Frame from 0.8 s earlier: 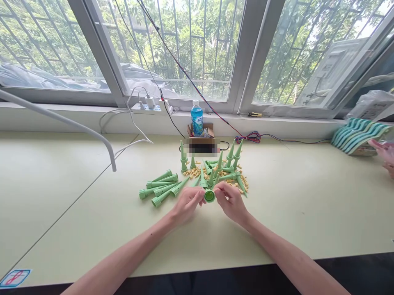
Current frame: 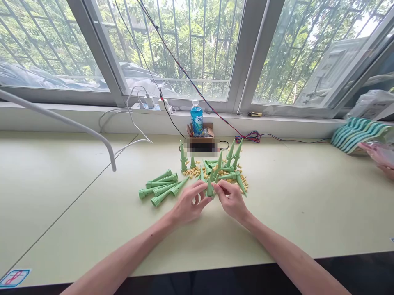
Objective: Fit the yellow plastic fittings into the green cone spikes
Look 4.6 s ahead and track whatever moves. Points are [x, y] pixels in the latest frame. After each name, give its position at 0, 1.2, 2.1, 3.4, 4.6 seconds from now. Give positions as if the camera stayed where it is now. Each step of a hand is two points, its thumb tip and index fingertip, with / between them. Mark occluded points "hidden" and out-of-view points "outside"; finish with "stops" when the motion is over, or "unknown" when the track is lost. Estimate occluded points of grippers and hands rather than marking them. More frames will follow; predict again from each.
left hand: [212, 198]/[214, 192] [205, 183]/[203, 196] [208, 185]/[205, 199] [211, 197]/[212, 189] [206, 186]/[204, 207]
right hand: [215, 185]/[221, 197] [219, 181]/[218, 190] [214, 187]/[212, 192] [215, 186]/[216, 196] [213, 189]/[213, 198]

